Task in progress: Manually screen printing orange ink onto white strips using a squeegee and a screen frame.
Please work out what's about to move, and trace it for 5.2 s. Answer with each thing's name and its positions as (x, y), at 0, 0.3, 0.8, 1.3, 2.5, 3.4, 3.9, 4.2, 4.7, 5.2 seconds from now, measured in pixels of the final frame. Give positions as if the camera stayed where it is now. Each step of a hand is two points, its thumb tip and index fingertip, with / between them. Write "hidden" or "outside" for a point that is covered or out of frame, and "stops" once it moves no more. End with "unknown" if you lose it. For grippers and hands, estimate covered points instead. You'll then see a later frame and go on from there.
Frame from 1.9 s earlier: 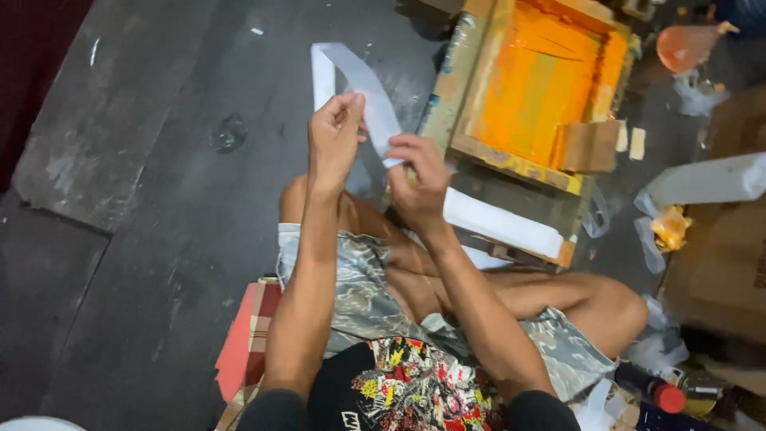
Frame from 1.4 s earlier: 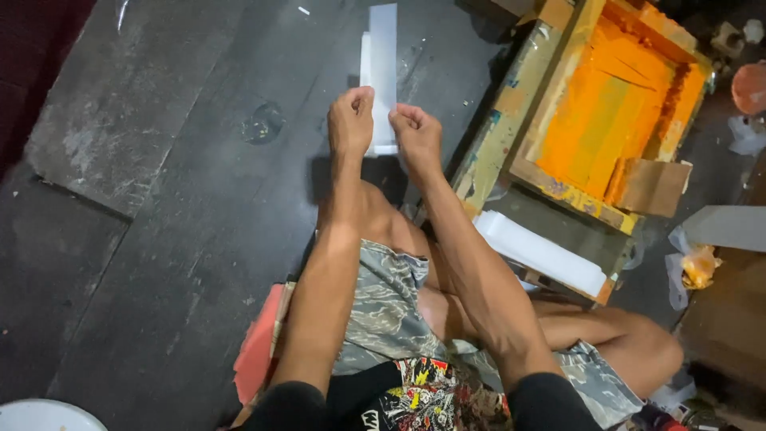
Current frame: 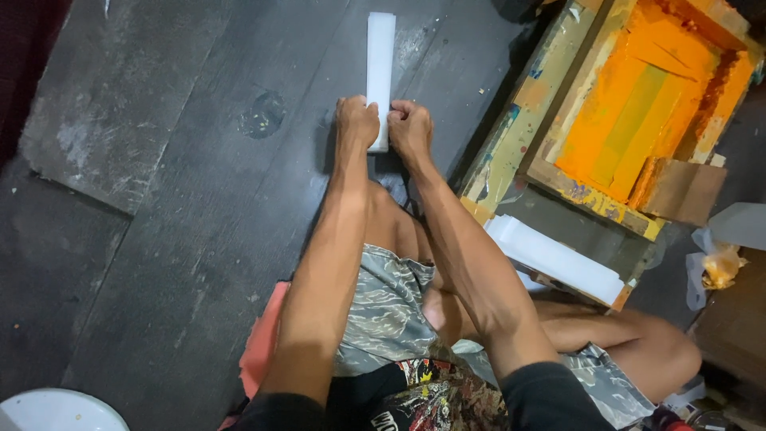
translucent white strip: (379, 79) (379, 80) (394, 89) stops
translucent white strip: hidden hidden hidden (539, 242) (611, 222) (584, 271) (621, 157) (617, 142) stops
wooden screen frame with orange ink: (640, 108) (640, 108) (640, 108) (640, 108) (640, 108) (664, 108) (764, 93) outside outside outside
left hand: (372, 104)/(366, 105) (373, 107)/(368, 109) (400, 90)/(395, 72) (515, 229)/(520, 201) (539, 191)/(539, 193) (561, 157)/(552, 121) (735, 67)/(709, 28) (748, 66)/(715, 41) (746, 60)/(720, 28) (756, 56)/(721, 37)
right hand: (397, 115)/(394, 106) (397, 116)/(395, 108) (454, 112)/(457, 96) (581, 242)/(583, 231) (640, 256)/(643, 245) (595, 273)/(586, 271) (550, 210)/(564, 190) (562, 197)/(564, 186) (554, 205)/(559, 187) (557, 205)/(562, 190)

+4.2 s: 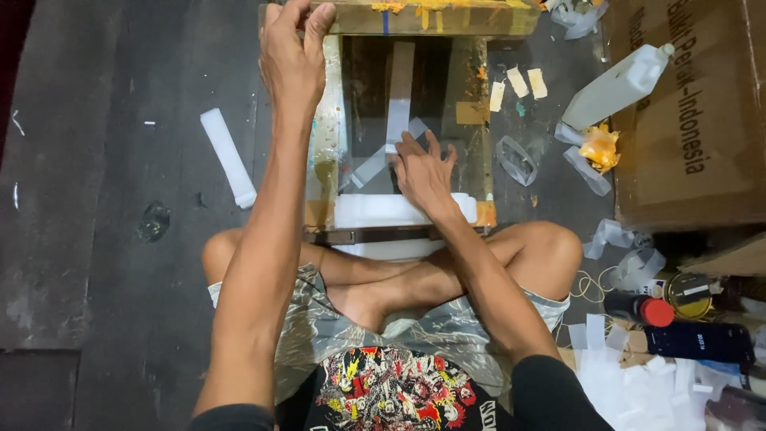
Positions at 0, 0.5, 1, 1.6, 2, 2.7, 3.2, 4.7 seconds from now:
translucent white strip: (400, 96) (401, 97) (399, 96) (397, 94) (399, 95) (397, 94) (398, 127) hidden
wooden screen frame with orange ink: (416, 10) (413, 4) (411, 3) (410, 5) (410, 7) (409, 10) (399, 54) (394, 75)
wooden squeegee: (460, 98) (460, 98) (460, 98) (460, 98) (460, 98) (460, 98) (460, 98) (398, 54)
left hand: (330, 9)/(320, 5) (326, 6)/outside (319, 2)/(312, 2) outside/(309, 5) (320, 2)/(312, 4) outside/(308, 3) (333, 102)/(321, 92) (343, 100)/(336, 102)
right hand: (397, 159)/(400, 150) (401, 168)/(402, 153) (401, 166)/(402, 153) (400, 166)/(401, 150) (400, 168)/(401, 150) (399, 169)/(401, 149) (411, 182)/(408, 167) (403, 68)/(401, 49)

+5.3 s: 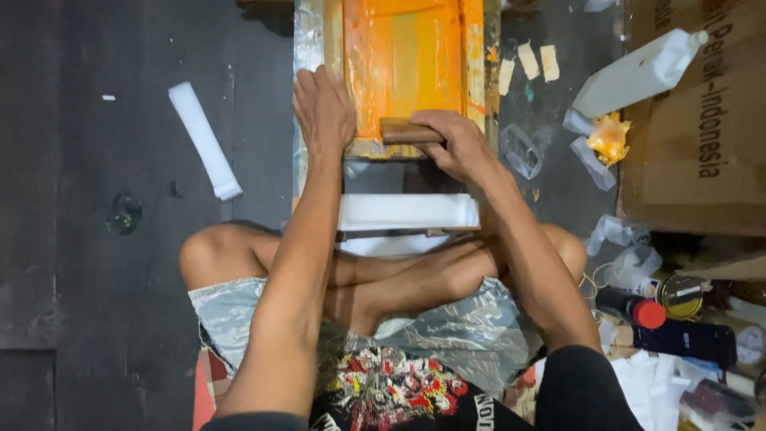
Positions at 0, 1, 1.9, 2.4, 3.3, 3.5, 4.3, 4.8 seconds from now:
wooden squeegee: (413, 131) (411, 125) (407, 101) (413, 122) (406, 122) (411, 120) (417, 117) (426, 128)
left hand: (337, 80)/(330, 76) (330, 73)/(326, 61) (330, 81)/(326, 76) (335, 81)/(327, 74) (336, 72)/(325, 61) (339, 72)/(326, 59) (347, 85)/(338, 79) (343, 76)/(334, 71)
right hand: (433, 147)/(416, 118) (415, 132)/(410, 119) (417, 117)/(414, 94) (428, 128)/(416, 114) (427, 134)/(412, 109) (433, 133)/(415, 107) (431, 128)/(424, 106) (434, 134)/(431, 112)

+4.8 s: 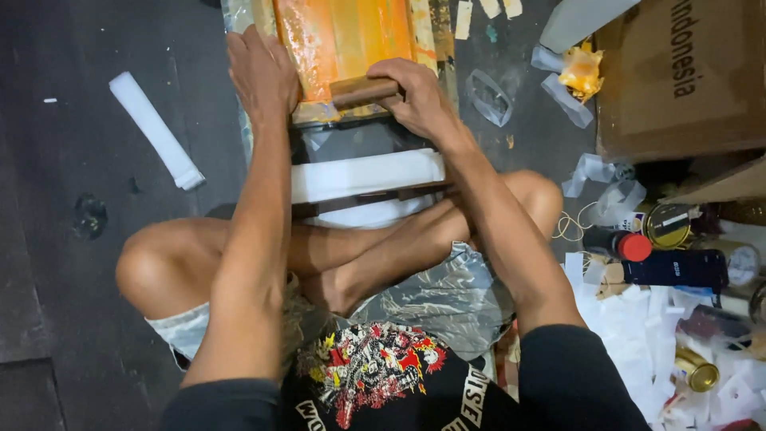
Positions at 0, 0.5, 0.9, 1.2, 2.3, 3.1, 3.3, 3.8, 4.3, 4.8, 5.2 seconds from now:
wooden squeegee: (365, 91) (353, 102) (355, 98) (349, 5) (345, 26) (349, 77) (347, 67) outside (349, 87) outside (352, 73)
left hand: (271, 41)/(261, 35) (264, 50)/(252, 45) (264, 47)/(252, 39) (270, 42)/(253, 33) (261, 31)/(254, 28) (255, 16)/(248, 9) (250, 9)/(244, 4) (264, 36)/(258, 37) (252, 23)/(249, 20) (271, 50)/(265, 44) (263, 31)/(254, 22)
right hand: (379, 98)/(371, 72) (367, 113)/(356, 86) (371, 106)/(354, 80) (371, 20)/outside (359, 41)/(340, 24) (358, 82)/(345, 74) (361, 79)/(340, 64) outside (364, 85)/(352, 91) (362, 4)/outside (373, 85)/(353, 60)

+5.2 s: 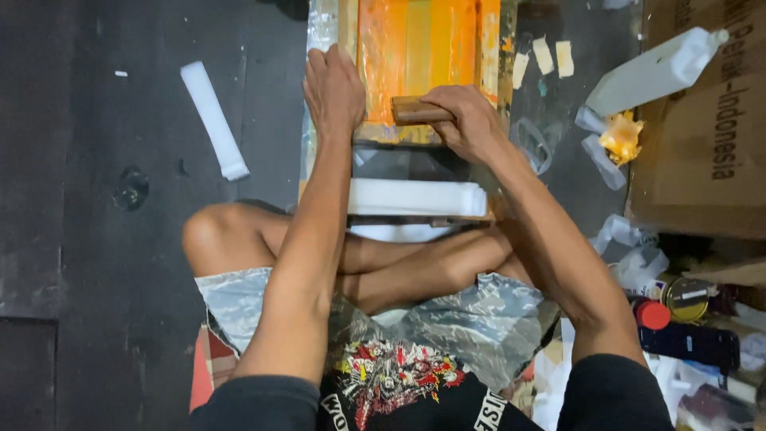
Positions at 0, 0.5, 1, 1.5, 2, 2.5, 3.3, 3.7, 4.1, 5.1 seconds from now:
translucent white strip: hidden hidden hidden hidden hidden (419, 66) (414, 81) (400, 90) (465, 175) (242, 108)
wooden screen frame with orange ink: (418, 50) (418, 50) (418, 50) (418, 50) (421, 47) outside outside outside (428, 25) (431, 20)
wooden squeegee: (424, 110) (475, 71) (479, 84) (479, 86) (483, 66) stops
left hand: (346, 62)/(339, 52) (345, 69)/(338, 57) (343, 65)/(337, 53) (341, 60)/(334, 52) (347, 137)/(339, 109) outside outside outside (361, 75)/(337, 56) (266, 124)/(280, 145)
right hand: (440, 123)/(428, 99) (471, 92)/(478, 91) (478, 94)/(484, 101) (474, 116)/(500, 104) (476, 120)/(498, 111) (448, 146)/(443, 134) (413, 151)/(421, 137) (417, 152)/(416, 147) (517, 158)/(512, 148) (296, 176)/(302, 137)

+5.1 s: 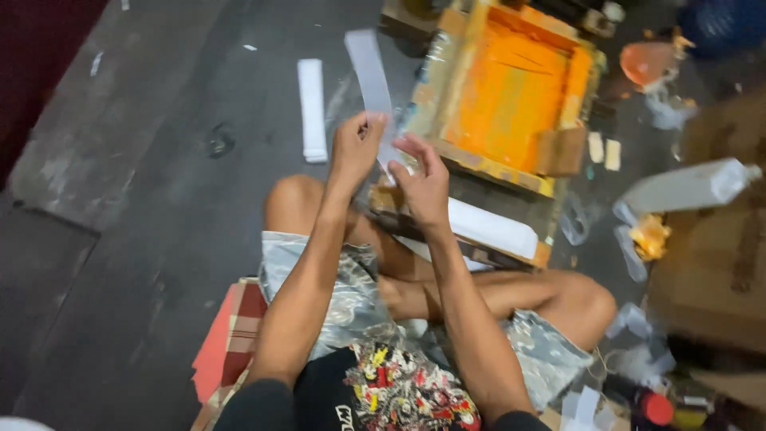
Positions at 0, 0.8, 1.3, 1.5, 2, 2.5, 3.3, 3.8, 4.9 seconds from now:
translucent white strip: (375, 96) (326, 91) (319, 81) (314, 79) (318, 91) (316, 82) stops
left hand: (382, 116)/(383, 136) (314, 112)/(319, 122) (313, 107)/(314, 121) (311, 103)/(310, 120) (315, 112)/(315, 124) (316, 101)/(303, 105) (442, 204)/(466, 165) (456, 202)/(462, 170) (454, 170)/(457, 168)
right hand: (390, 165)/(406, 135) (345, 127)/(344, 130) (337, 125)/(338, 126) (333, 125)/(336, 120) (334, 123)/(337, 117) (338, 115)/(348, 112) (480, 213)/(494, 174) (486, 208)/(504, 176) (491, 198)/(499, 185)

